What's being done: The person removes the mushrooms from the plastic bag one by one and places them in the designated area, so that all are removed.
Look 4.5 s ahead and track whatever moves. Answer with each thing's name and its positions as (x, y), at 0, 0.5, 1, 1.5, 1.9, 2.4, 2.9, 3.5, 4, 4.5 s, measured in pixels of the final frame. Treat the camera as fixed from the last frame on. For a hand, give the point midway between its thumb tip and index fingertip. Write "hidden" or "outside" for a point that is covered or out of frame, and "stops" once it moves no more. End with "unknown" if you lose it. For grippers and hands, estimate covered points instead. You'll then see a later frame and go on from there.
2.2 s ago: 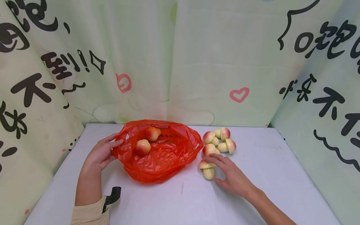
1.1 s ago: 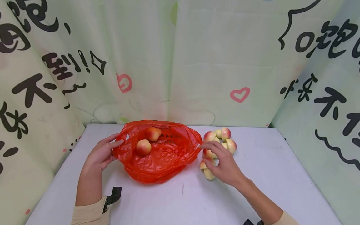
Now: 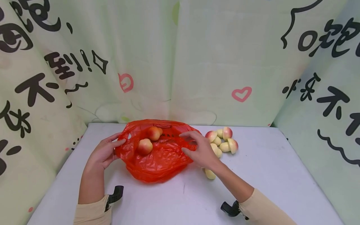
right hand: (186, 141) (173, 137) (160, 136) (151, 139) (148, 141) (147, 142) (148, 144) (149, 145) (151, 145) (155, 144)

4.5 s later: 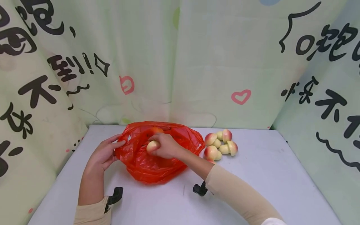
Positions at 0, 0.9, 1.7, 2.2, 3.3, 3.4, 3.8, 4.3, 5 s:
red-capped toy mushroom: (152, 147) (161, 146) (170, 144) (179, 143) (199, 147) (200, 147) (206, 149) (213, 150) (224, 156)
right hand: (155, 145) (163, 144) (172, 142) (180, 142) (200, 145) (201, 145) (206, 147) (213, 148) (223, 153)

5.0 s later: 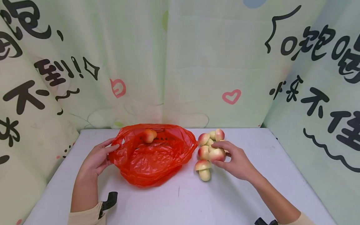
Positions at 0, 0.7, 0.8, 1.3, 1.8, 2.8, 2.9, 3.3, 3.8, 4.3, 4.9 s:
red-capped toy mushroom: (217, 155) (220, 165) (220, 166) (220, 170) (219, 171) stops
right hand: (216, 153) (220, 163) (220, 165) (220, 167) (219, 168) (218, 167) (218, 166) (218, 161) (215, 154) (202, 147) (187, 139)

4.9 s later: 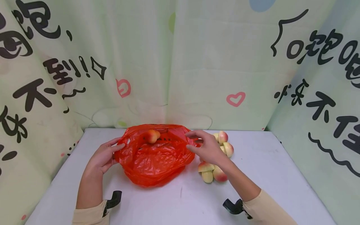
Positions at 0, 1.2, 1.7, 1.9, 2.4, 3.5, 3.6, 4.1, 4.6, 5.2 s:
red-capped toy mushroom: (152, 136) (152, 136) (152, 136) (152, 136) (151, 136) (150, 136) (150, 137) (151, 139) (154, 141) (162, 141)
right hand: (191, 140) (167, 135) (160, 136) (158, 136) (157, 138) (155, 135) (155, 135) (156, 137) (158, 138) (166, 140)

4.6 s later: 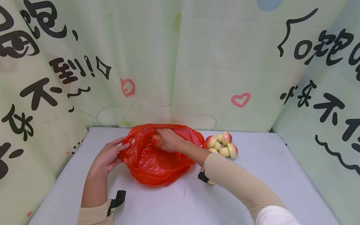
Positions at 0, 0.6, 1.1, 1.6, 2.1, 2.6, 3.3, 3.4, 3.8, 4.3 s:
red-capped toy mushroom: (157, 141) (166, 141) (173, 143) (184, 144) (199, 145) (220, 145) (237, 156) (237, 157) (235, 160) (233, 159)
right hand: (162, 138) (169, 140) (176, 142) (186, 142) (203, 145) (225, 147) (241, 155) (241, 156) (240, 158) (237, 157)

